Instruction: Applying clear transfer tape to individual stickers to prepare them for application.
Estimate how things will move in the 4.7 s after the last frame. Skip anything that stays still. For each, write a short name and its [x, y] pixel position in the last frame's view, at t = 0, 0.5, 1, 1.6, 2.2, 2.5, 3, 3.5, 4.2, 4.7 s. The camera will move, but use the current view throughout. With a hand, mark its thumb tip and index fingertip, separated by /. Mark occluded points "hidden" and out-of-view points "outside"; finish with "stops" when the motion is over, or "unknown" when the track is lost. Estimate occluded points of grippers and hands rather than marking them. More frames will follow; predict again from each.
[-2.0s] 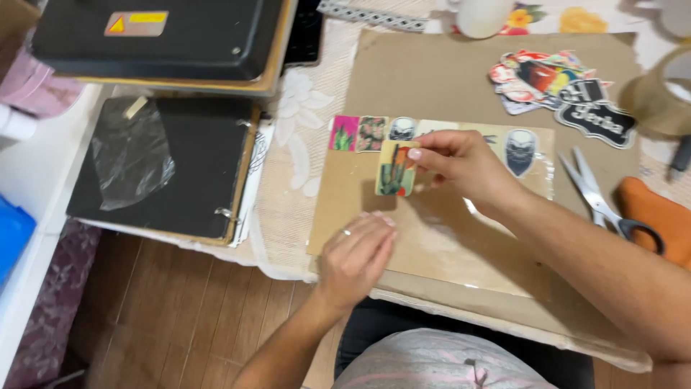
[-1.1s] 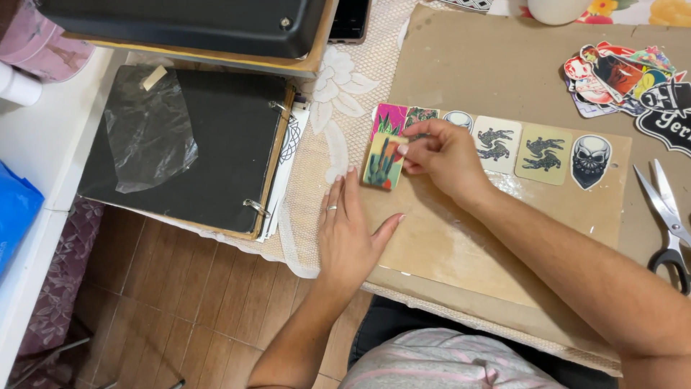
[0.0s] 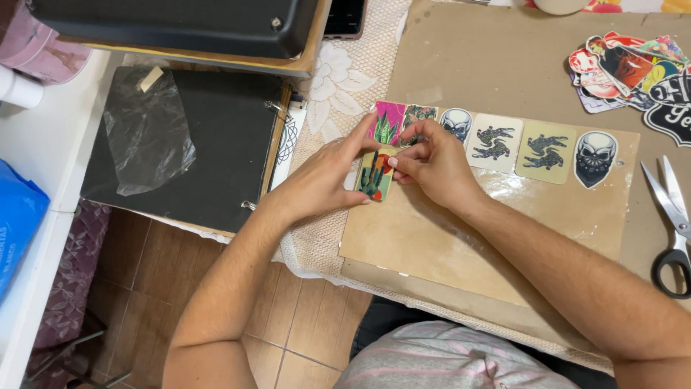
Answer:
cactus and red sun sticker: [376, 174] [379, 169] [379, 170] [377, 171] [376, 172] [380, 167] [417, 174] stops
black-handled scissors: [676, 227] [676, 227] [676, 227] [676, 227] [676, 227] [676, 227] [676, 227] outside outside outside
left hand: [366, 204]/[374, 110] [366, 200]/[379, 107] [368, 201]/[375, 104] [368, 202]/[372, 102] [370, 202]/[371, 107] [374, 194]/[373, 135] [394, 223]/[398, 155] [665, 196]/[677, 187] [620, 198]/[628, 198] [523, 278]/[549, 209]
right hand: [393, 163]/[401, 138] [428, 129]/[432, 115] [414, 145]/[403, 142] [393, 174]/[381, 163] [391, 181]/[379, 171] [387, 177]/[393, 174] [627, 233]/[632, 222] [663, 237]/outside [679, 235]/outside [655, 113]/[684, 83]

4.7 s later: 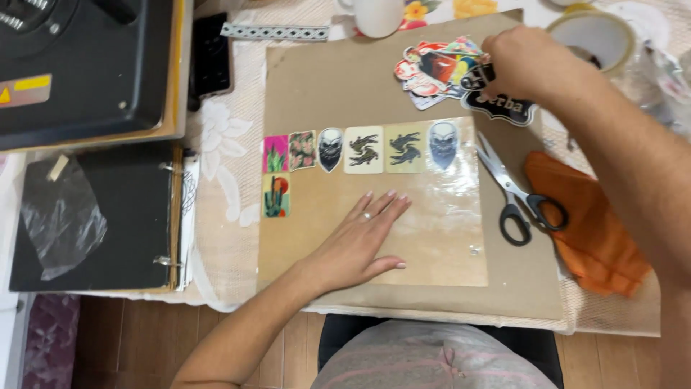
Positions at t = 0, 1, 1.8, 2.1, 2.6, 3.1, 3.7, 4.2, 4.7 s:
man in hat sticker: [478, 76] [470, 227] [460, 234] [461, 241] [461, 241] [458, 230] [461, 228] [461, 228] [334, 196]
left hand: [405, 265]/[406, 202] [425, 243]/[453, 244] [435, 245]/[448, 251] [432, 268]/[435, 262] [440, 275]/[441, 263] [445, 250]/[448, 239] [442, 249]/[447, 234] [419, 249]/[421, 243] [332, 249]/[324, 240]
right hand: [483, 100]/[496, 72] [496, 226]/[487, 222] [488, 248]/[482, 240] [501, 257]/[487, 244] [493, 260]/[484, 250] [489, 255]/[476, 242] [488, 253]/[477, 244] [486, 246]/[478, 236] [352, 182]/[345, 156]

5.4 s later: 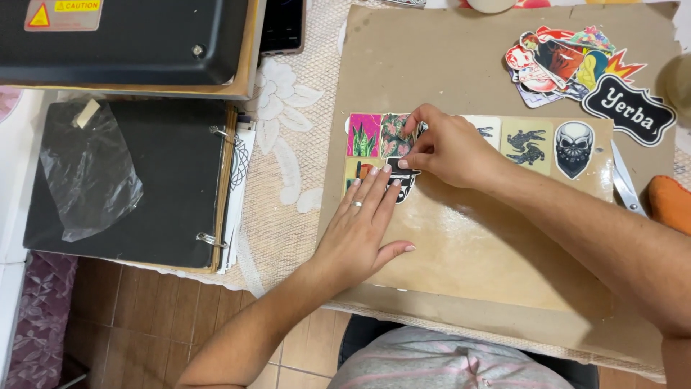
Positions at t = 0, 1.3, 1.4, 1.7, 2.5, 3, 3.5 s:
cactus and red sun sticker: [358, 173] [358, 173] [358, 173] [358, 173] [358, 173] [247, 187] outside
man in hat sticker: [402, 179] [433, 191] [433, 191] [433, 191] [433, 191] [346, 202] [245, 99]
glossy brown backing sheet with stickers: [473, 211] [473, 211] [473, 211] [473, 211] [473, 211] [400, 216] [368, 146]
black-handled scissors: [627, 186] [627, 186] [627, 186] [643, 224] [654, 232] stops
left hand: [416, 243]/[399, 185] [422, 243]/[410, 173] [420, 243]/[410, 174] [409, 241]/[397, 162] [321, 141]/[308, 141] [254, 148]/[254, 130] outside
right hand: [410, 162]/[406, 133] outside [648, 278]/[670, 241] [662, 267]/[666, 235] [522, 292]/[547, 232] [503, 318]/[537, 243] [566, 266]/[580, 183]

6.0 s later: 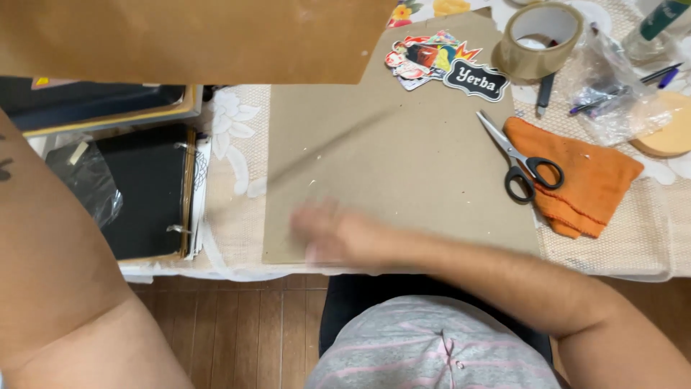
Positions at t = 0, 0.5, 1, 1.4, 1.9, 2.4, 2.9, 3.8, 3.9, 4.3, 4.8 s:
cactus and red sun sticker: hidden hidden [176, 97] [288, 188] [314, 170] stops
man in hat sticker: hidden hidden [214, 82] [316, 180] [345, 166] stops
man in hat sticker: hidden hidden hidden hidden hidden hidden hidden [460, 122] [461, 94] [430, 43] [430, 43]
black Yerba label sticker: [476, 80] [476, 80] [476, 80] [476, 80] [475, 88] [476, 87] [426, 92] [369, 132] [358, 128] [390, 172] [392, 178]
glossy brown backing sheet with stickers: hidden hidden [299, 109] [367, 205] [390, 196] [401, 188] [408, 187] stops
black-handled scissors: [514, 156] [514, 156] [514, 156] [541, 162] [534, 164] stops
right hand: [316, 255]/[298, 223] [285, 296]/[250, 283] [483, 229]/[483, 197] [538, 210]/[536, 188] [492, 100]/[487, 76] [486, 105]/[488, 67] [444, 88]/[434, 81] [471, 120]/[476, 108] [470, 101]/[478, 72] [416, 184]/[419, 140] [413, 193]/[413, 168]

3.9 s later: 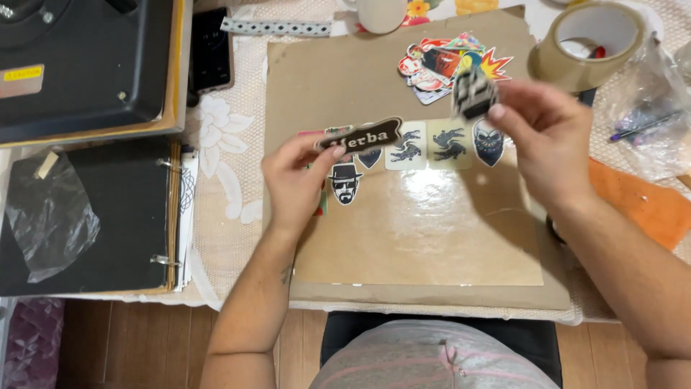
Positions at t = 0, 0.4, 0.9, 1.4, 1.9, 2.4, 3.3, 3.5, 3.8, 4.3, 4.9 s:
man in hat sticker: [474, 94] [443, 34] stops
black Yerba label sticker: [360, 138] [390, 181] [389, 183] [389, 182] [389, 180] [391, 180] [397, 191] stops
wide roll of clear tape: [589, 45] [589, 45] [589, 45] [589, 45] [589, 45] [589, 45] [589, 45] [582, 43] [596, 20] [609, 108] [617, 156]
left hand: [342, 148]/[337, 139] [380, 188]/[374, 160] [354, 158]/[350, 146] [371, 217]/[374, 170] [372, 215]/[373, 162] [370, 208]/[375, 175] [361, 163]/[359, 149] [357, 156]/[357, 149] [349, 143]/[350, 140] [505, 194]/[521, 156] [527, 217]/[539, 199]
right hand: [490, 113]/[502, 79] [422, 199]/[427, 149] [419, 208]/[419, 179] [424, 210]/[420, 170] [425, 205]/[423, 170] [426, 204]/[424, 170] [517, 113]/[525, 80] [587, 80]/[584, 39] [603, 59]/[604, 39] [594, 179]/[591, 165] [574, 216]/[570, 204]

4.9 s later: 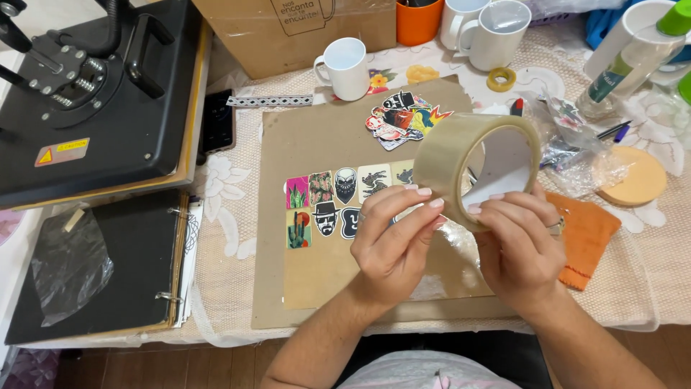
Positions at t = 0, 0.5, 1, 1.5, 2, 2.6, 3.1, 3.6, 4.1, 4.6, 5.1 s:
wide roll of clear tape: [477, 171] [460, 177] [432, 225] [432, 226] [433, 228] [429, 225] [426, 223] stops
left hand: [433, 218]/[435, 204] [421, 195]/[426, 195] [427, 201]/[430, 207] [430, 197]/[429, 198] [432, 210]/[441, 204] [422, 205]/[423, 207] [417, 205]/[417, 207] [413, 209]/[422, 202] [420, 205]/[424, 205] [421, 200]/[419, 204] [422, 202]/[424, 202]
right hand: [482, 222]/[479, 214] [454, 221]/[462, 213] [594, 62]/outside [434, 251]/[456, 191] [426, 265]/[444, 244] [419, 261]/[435, 243] [414, 257]/[431, 238] [411, 258]/[429, 246] [409, 258]/[432, 252] [409, 253]/[436, 249] [408, 252]/[435, 249]

